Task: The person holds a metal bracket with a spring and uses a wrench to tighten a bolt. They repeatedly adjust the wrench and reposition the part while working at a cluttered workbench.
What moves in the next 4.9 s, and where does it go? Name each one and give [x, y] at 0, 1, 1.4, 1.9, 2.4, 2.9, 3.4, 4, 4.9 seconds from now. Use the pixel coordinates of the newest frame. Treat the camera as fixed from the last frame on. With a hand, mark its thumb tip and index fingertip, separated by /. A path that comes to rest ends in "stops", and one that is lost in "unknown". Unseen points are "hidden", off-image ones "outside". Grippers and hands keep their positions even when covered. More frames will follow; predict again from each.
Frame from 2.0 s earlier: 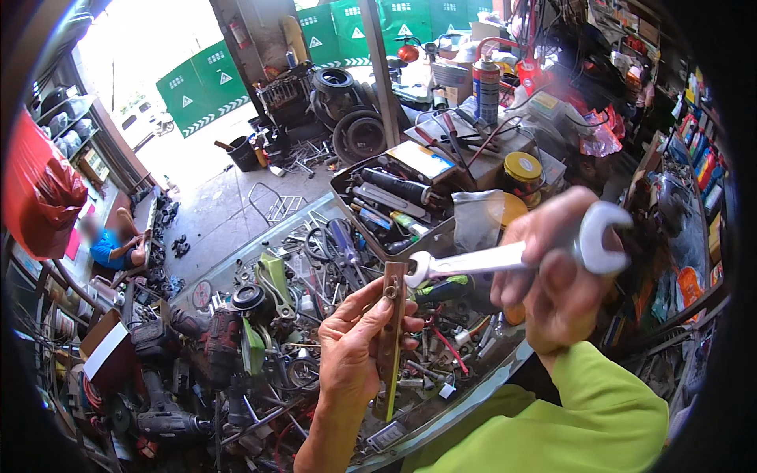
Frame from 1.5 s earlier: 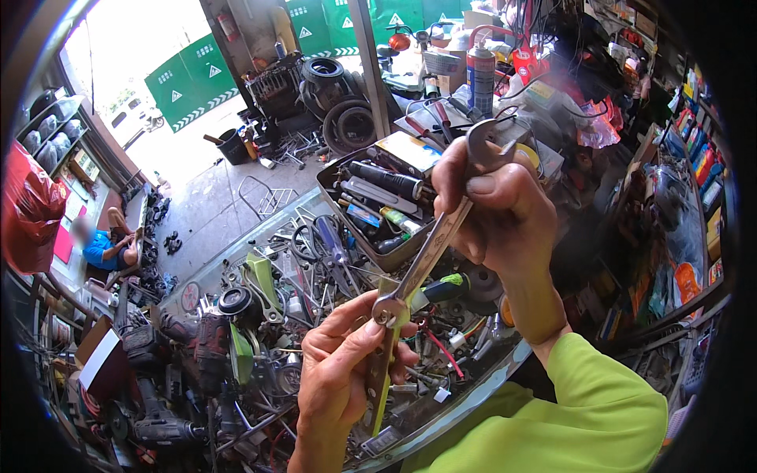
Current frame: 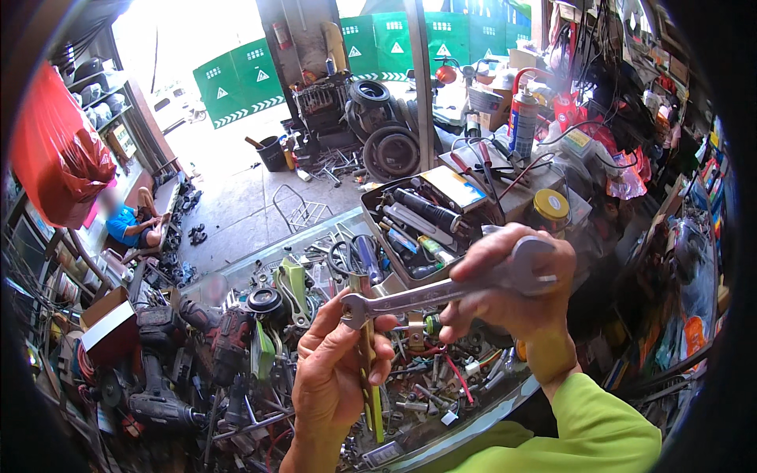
silver open-end wrench: [444, 291] [395, 376] [437, 279] [406, 342] [435, 328] [449, 286] [404, 377] [464, 278] [447, 285]
brass-colored metal bracket with spring: [368, 355] [370, 321] [384, 346] [335, 350] [389, 361] [353, 366] [378, 321] [365, 370] [390, 384]
left hand: [340, 320]/[352, 285] [377, 319]/[371, 294] [404, 347]/[408, 319] [328, 313]/[330, 280] [414, 363]/[418, 335] [356, 334]/[368, 298] [379, 324]/[382, 293] [375, 336]/[389, 313] [402, 365]/[417, 346]
right hand: [463, 306]/[456, 267] [407, 419]/[384, 403] [429, 249]/[424, 251] [429, 370]/[414, 344] [411, 359]/[413, 344] [467, 249]/[458, 255] [422, 411]/[399, 384] [496, 221]/[475, 241] [459, 234]/[447, 257]

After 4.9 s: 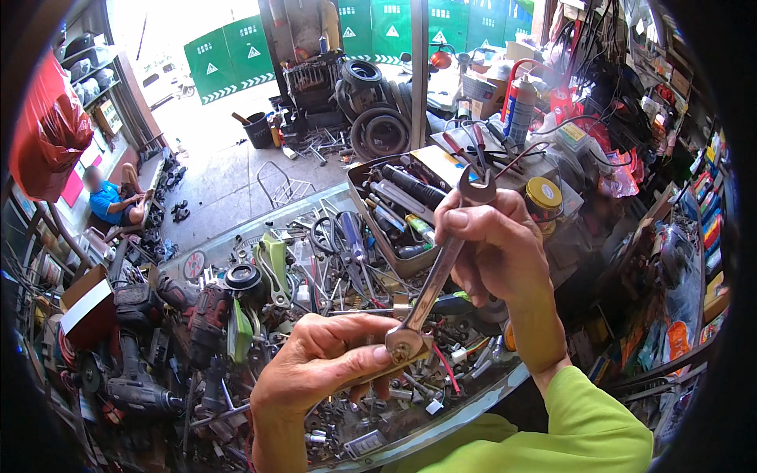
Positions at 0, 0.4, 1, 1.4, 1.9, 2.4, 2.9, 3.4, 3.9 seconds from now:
silver open-end wrench: [442, 265] [430, 266] [433, 253] [399, 305] [382, 377] [417, 250] [390, 327] [370, 336] [426, 261]
brass-colored metal bracket with spring: [376, 371] [374, 367] [349, 358] [327, 340] [395, 334] [343, 353] [324, 337] [346, 288] [368, 315]
left hand: [390, 352]/[406, 330] [388, 350]/[401, 329] [360, 319]/[375, 293] [316, 285]/[332, 260] [402, 340]/[406, 315] [359, 315]/[374, 288] [314, 285]/[331, 262] [348, 291]/[343, 263] [373, 326]/[381, 296]
right hand: [458, 210]/[443, 235] [445, 214]/[429, 233] [454, 208]/[433, 223] [425, 345]/[408, 296] [390, 384]/[395, 365] [428, 206]/[426, 219] [394, 361]/[397, 329] [369, 386]/[369, 353] [438, 218]/[422, 242]

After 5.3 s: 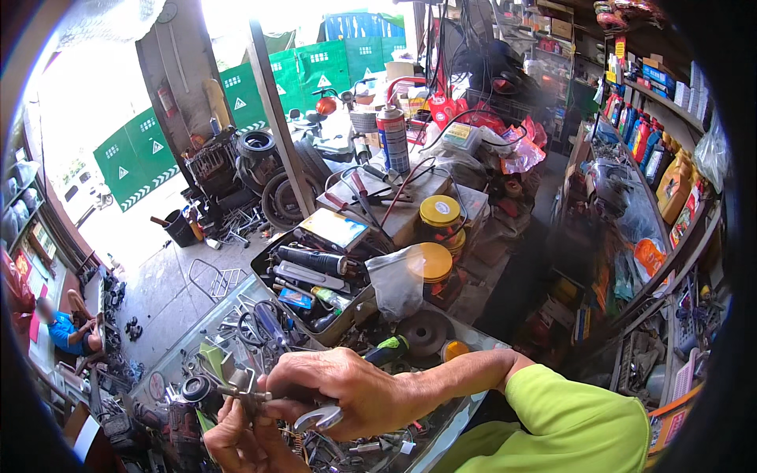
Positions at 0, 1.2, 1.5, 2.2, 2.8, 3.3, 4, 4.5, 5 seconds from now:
silver open-end wrench: [302, 414] [310, 364] [286, 355] [286, 355] [275, 354] [281, 347] [285, 393] [292, 401] [297, 405]
brass-colored metal bracket with spring: [245, 402] [277, 388] [281, 392] [284, 396] [281, 393] [286, 388] [259, 372] [250, 376] [252, 377]
left hand: [267, 411]/[246, 405] [278, 391]/[231, 365] [265, 382]/[242, 368] [267, 385]/[240, 371] [265, 384]/[240, 370] [274, 377]/[257, 356] [279, 389]/[252, 363] [260, 399]/[235, 367] [265, 394]/[237, 368]
right hand: [293, 417]/[277, 388] [275, 371]/[290, 371] [271, 372]/[279, 372] [271, 372]/[287, 367] [265, 371]/[274, 377] [260, 357]/[275, 373] [288, 389]/[277, 365] [283, 394]/[270, 368] [284, 400]/[270, 367]

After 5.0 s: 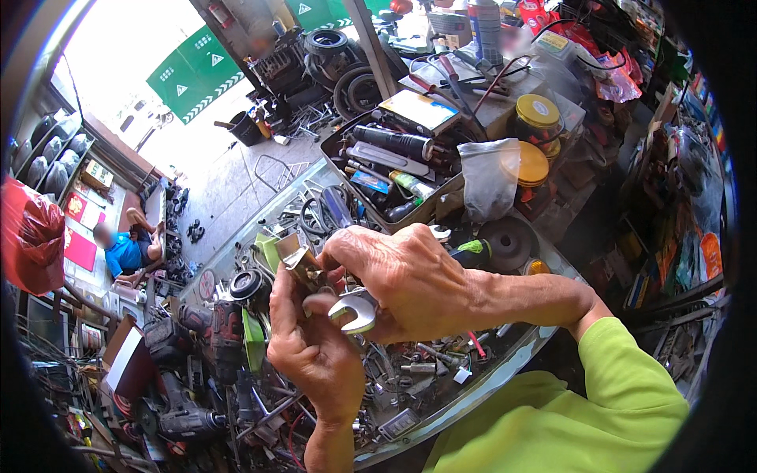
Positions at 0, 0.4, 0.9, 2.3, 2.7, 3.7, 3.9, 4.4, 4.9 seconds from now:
silver open-end wrench: [357, 311] [360, 311] [363, 320] [371, 305] [374, 300] [375, 297] [373, 310] [380, 296] [461, 176]
brass-colored metal bracket with spring: [307, 272] [310, 272] [313, 272] [323, 277] [321, 276] [322, 275] [322, 274] [326, 274] [330, 332]
left hand: [320, 294]/[290, 261] [324, 292]/[297, 262] [325, 290]/[293, 257] [331, 292]/[304, 258] [332, 291]/[300, 257] [334, 292]/[301, 255] [335, 294]/[300, 258] [346, 290]/[302, 256] [304, 287]/[310, 259]
right hand: [342, 303]/[331, 260] [344, 303]/[333, 263] [353, 305]/[339, 268] [364, 312]/[337, 261] [363, 309]/[344, 265] [356, 301]/[345, 265] [364, 304]/[353, 267] [358, 305]/[355, 268] [434, 79]/[435, 139]

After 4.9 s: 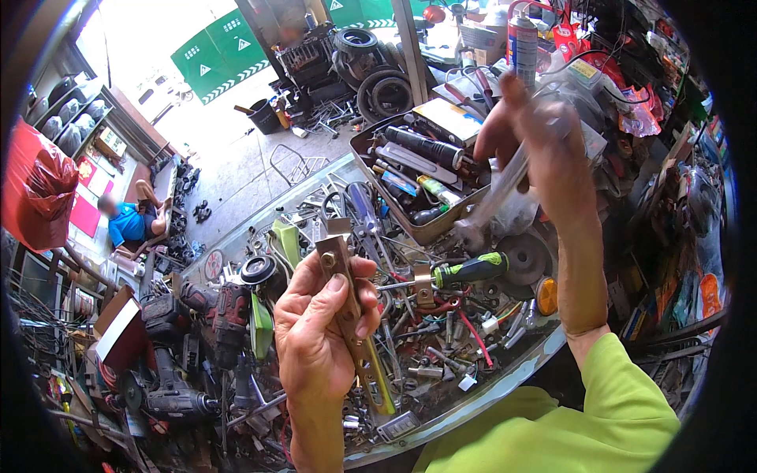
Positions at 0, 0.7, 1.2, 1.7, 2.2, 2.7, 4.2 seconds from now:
silver open-end wrench: [503, 187] [464, 221] [462, 235] [433, 208] [429, 203] [428, 204] [445, 203]
brass-colored metal bracket with spring: [354, 325] [388, 347] [416, 330] [370, 338] [368, 331] [357, 325] [383, 297]
left hand: [335, 277]/[342, 249] [407, 318]/[418, 289] [422, 340]/[434, 311] [382, 295]/[387, 272] [368, 288]/[374, 260] [358, 279]/[361, 251] [417, 287]/[403, 281]
right hand: [494, 93]/[480, 150] [457, 138]/[462, 199] [424, 187]/[448, 231] [425, 135]/[433, 195] [428, 128]/[430, 198] [430, 126]/[426, 200] [441, 122]/[442, 193]

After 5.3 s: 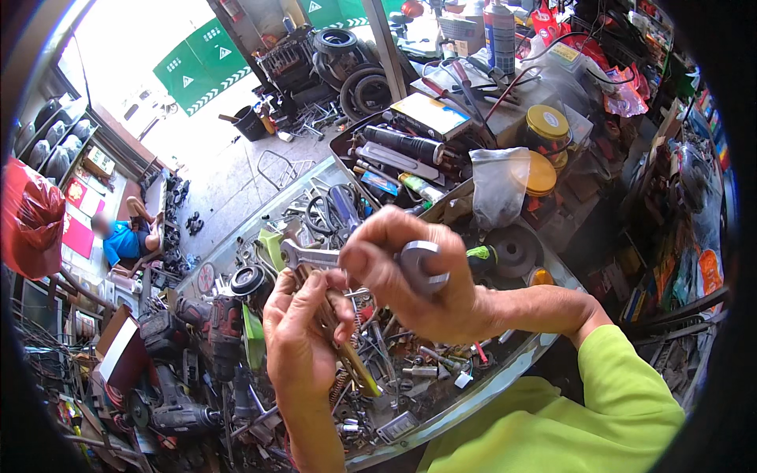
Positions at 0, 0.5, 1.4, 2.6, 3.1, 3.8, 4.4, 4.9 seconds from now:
silver open-end wrench: [343, 259] [347, 252] [411, 247] [435, 231] [547, 166] [378, 211] [318, 266] [319, 287]
brass-colored metal bracket with spring: [332, 328] [324, 324] [337, 325] [359, 295] [302, 266] [333, 320] [298, 314] [264, 309]
left hand: [313, 273]/[317, 268] [277, 277]/[299, 258] [331, 282]/[349, 264] [363, 306]/[366, 332] [305, 283]/[292, 256] [305, 283]/[320, 265] [250, 295]/[253, 268] [248, 289]/[255, 261]
right hand: [357, 264]/[349, 258] [372, 232]/[359, 246] [438, 206]/[440, 236] [369, 245]/[366, 242] [472, 125]/[475, 148] [429, 149]/[399, 159] [360, 254]/[350, 267] [349, 306]/[358, 323]

